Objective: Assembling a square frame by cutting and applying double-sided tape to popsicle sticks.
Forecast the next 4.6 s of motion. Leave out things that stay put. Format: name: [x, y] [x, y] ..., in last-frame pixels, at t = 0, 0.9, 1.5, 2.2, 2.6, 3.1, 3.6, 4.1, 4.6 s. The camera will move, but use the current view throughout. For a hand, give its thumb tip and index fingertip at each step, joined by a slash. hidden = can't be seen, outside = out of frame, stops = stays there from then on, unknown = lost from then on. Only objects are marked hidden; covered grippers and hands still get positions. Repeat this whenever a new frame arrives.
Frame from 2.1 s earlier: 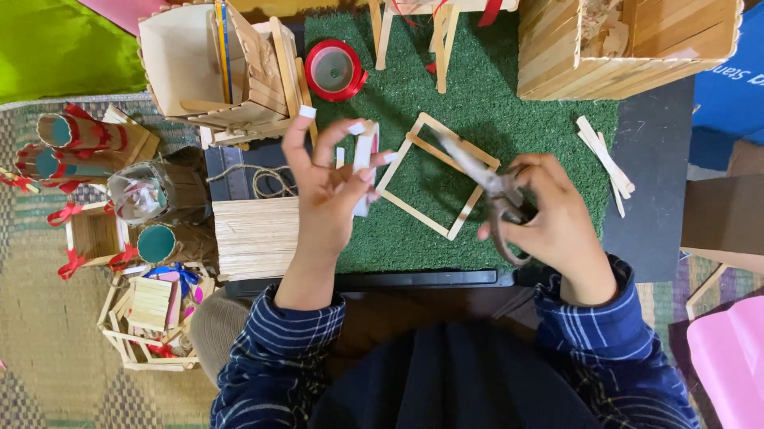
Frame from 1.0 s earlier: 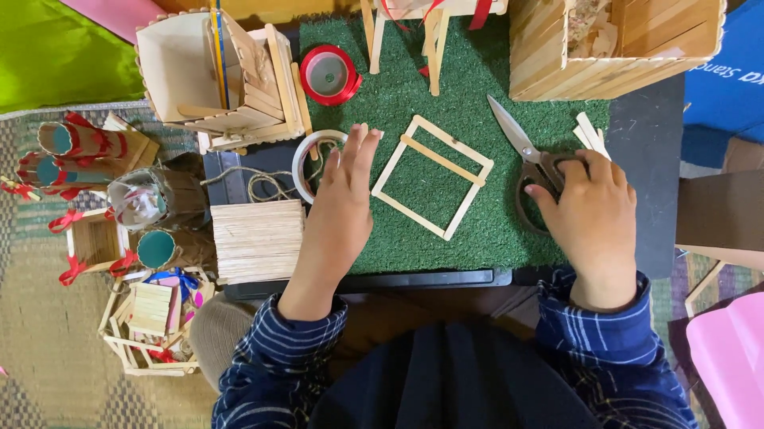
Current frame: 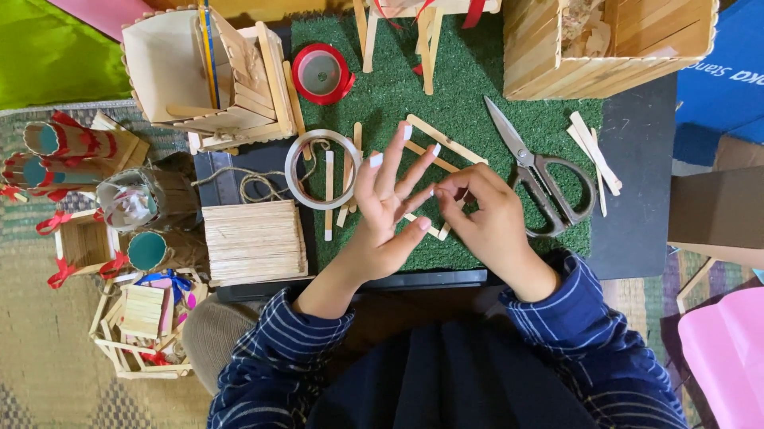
wooden popsicle stick: [438, 162] [433, 160] [404, 176] [394, 179] [394, 194] [403, 211] [414, 234] [399, 216] [393, 212]
left hand: [429, 221]/[375, 150] [391, 176]/[321, 135] [411, 182]/[317, 138] [406, 182]/[304, 144] [405, 191]/[294, 186] [413, 207]/[309, 227] [420, 229]/[347, 299] [404, 219]/[308, 228] [408, 209]/[320, 215]
right hand: [441, 191]/[441, 187] [461, 173]/[458, 152] [437, 194]/[458, 158] [465, 178]/[484, 138] [460, 176]/[458, 178] [456, 178]/[457, 182] [454, 189]/[463, 190] [470, 185]/[481, 169] [452, 192]/[449, 184]

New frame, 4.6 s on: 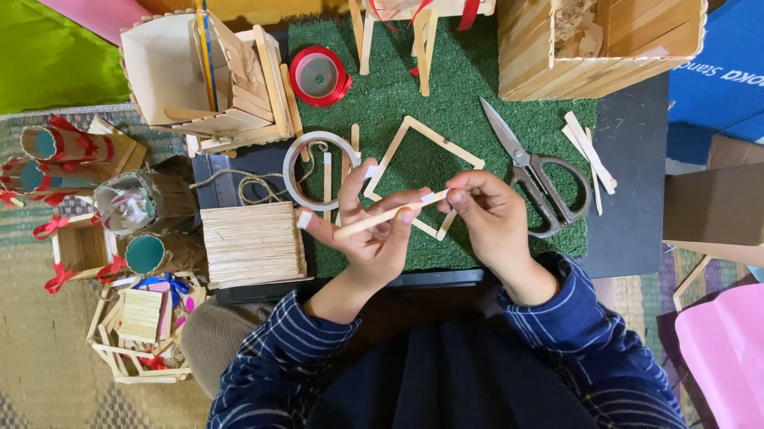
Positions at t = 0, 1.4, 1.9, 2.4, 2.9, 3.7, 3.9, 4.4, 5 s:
wooden popsicle stick: [393, 213] [431, 214] [435, 170] [379, 184] [394, 206] [404, 219] [396, 212] [386, 183] [388, 180]
left hand: [407, 210]/[320, 216] [420, 227]/[419, 154] [414, 190]/[306, 143] [396, 183]/[321, 145] [412, 203]/[340, 168] [419, 214]/[345, 180] [416, 209]/[345, 161] [398, 182]/[342, 138] [400, 180]/[348, 134]
right hand: [450, 192]/[448, 184] [443, 206]/[441, 184] [501, 158]/[538, 118] [463, 177]/[459, 171] [449, 188]/[452, 185] [450, 182]/[456, 179] [447, 185]/[461, 162] [460, 165]/[447, 155] [443, 172]/[438, 167]

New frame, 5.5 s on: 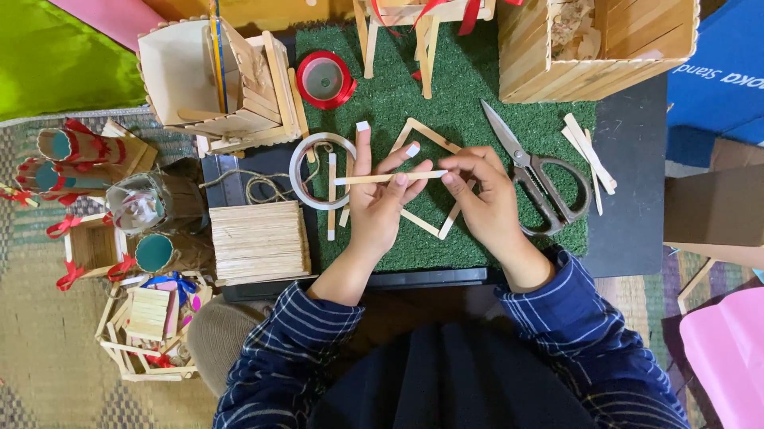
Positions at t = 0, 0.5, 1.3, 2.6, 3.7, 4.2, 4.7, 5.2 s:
wooden popsicle stick: [392, 178] [396, 191] [400, 204] [391, 179] [399, 179] [421, 192] [424, 202] [430, 205]
left hand: [403, 177]/[361, 131] [413, 191]/[363, 142] [416, 203]/[367, 159] [403, 179]/[361, 134] [418, 180]/[380, 131] [443, 205]/[443, 199] [436, 200]/[444, 173] [433, 204]/[439, 171]
right hand: [445, 172]/[442, 159] [447, 173]/[449, 162] [450, 181]/[457, 182] [637, 24]/[618, 18] [448, 176]/[445, 170] [427, 176]/[422, 164] [434, 192]/[428, 188] [433, 202]/[431, 194]

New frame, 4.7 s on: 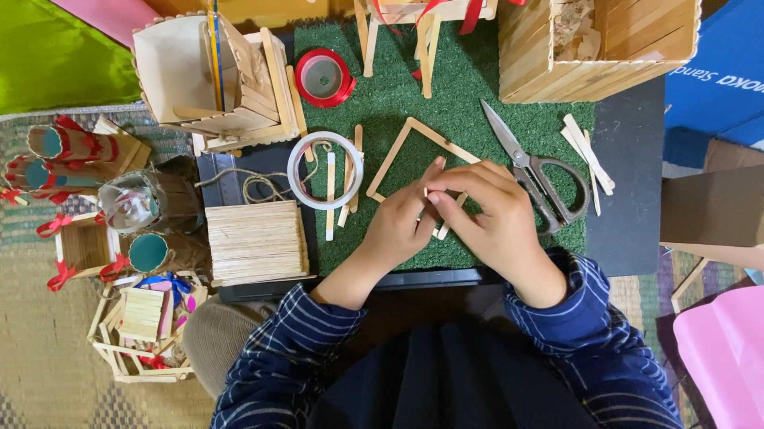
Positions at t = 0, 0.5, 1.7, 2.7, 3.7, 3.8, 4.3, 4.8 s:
wooden popsicle stick: [424, 201] [430, 205] [436, 207] [438, 207] [442, 209] [442, 209] [441, 212] [425, 195]
left hand: [435, 200]/[444, 172] [432, 204]/[438, 170] [431, 201]/[443, 170] [431, 200]/[446, 172] [433, 199]/[449, 172] [434, 199]/[450, 172] [432, 203]/[453, 174] [433, 200]/[432, 162]
right hand: [434, 192]/[429, 188] [433, 201]/[431, 194] [444, 202]/[434, 198] [448, 205]/[442, 203] [452, 202]/[447, 207] [451, 203]/[448, 206] [452, 204]/[447, 209] [475, 192]/[473, 191]

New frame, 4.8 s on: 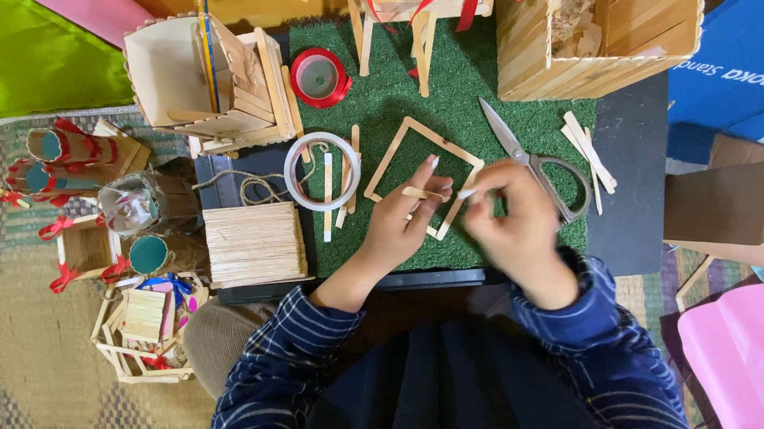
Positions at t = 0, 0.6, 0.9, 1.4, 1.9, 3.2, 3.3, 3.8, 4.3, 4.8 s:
wooden popsicle stick: [424, 194] [404, 186] [390, 184] [423, 182] [434, 160] [441, 157] [442, 157] [433, 158] [434, 162] [441, 166]
left hand: [432, 199]/[430, 161] [415, 189]/[406, 144] [409, 190]/[402, 141] [433, 201]/[414, 142] [390, 167]/[385, 123] [403, 156]/[454, 111] [411, 157]/[469, 120] [388, 154]/[418, 111] [398, 161]/[443, 127] [399, 161]/[447, 123]
right hand: [474, 191]/[472, 191] [671, 4]/[653, 11] [443, 183]/[423, 179] [450, 211]/[445, 202] [453, 176]/[448, 172] [455, 165]/[455, 163] [457, 166]/[457, 163] [454, 172]/[451, 170] [452, 175]/[451, 172] [483, 156]/[480, 150]

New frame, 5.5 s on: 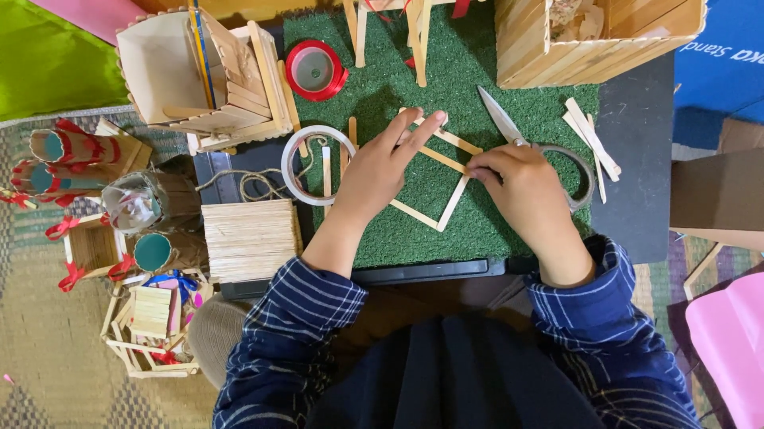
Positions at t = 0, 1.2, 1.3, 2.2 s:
left hand: [401, 154]/[441, 113] [390, 144]/[403, 92] [387, 146]/[399, 90] [385, 142]/[396, 85]

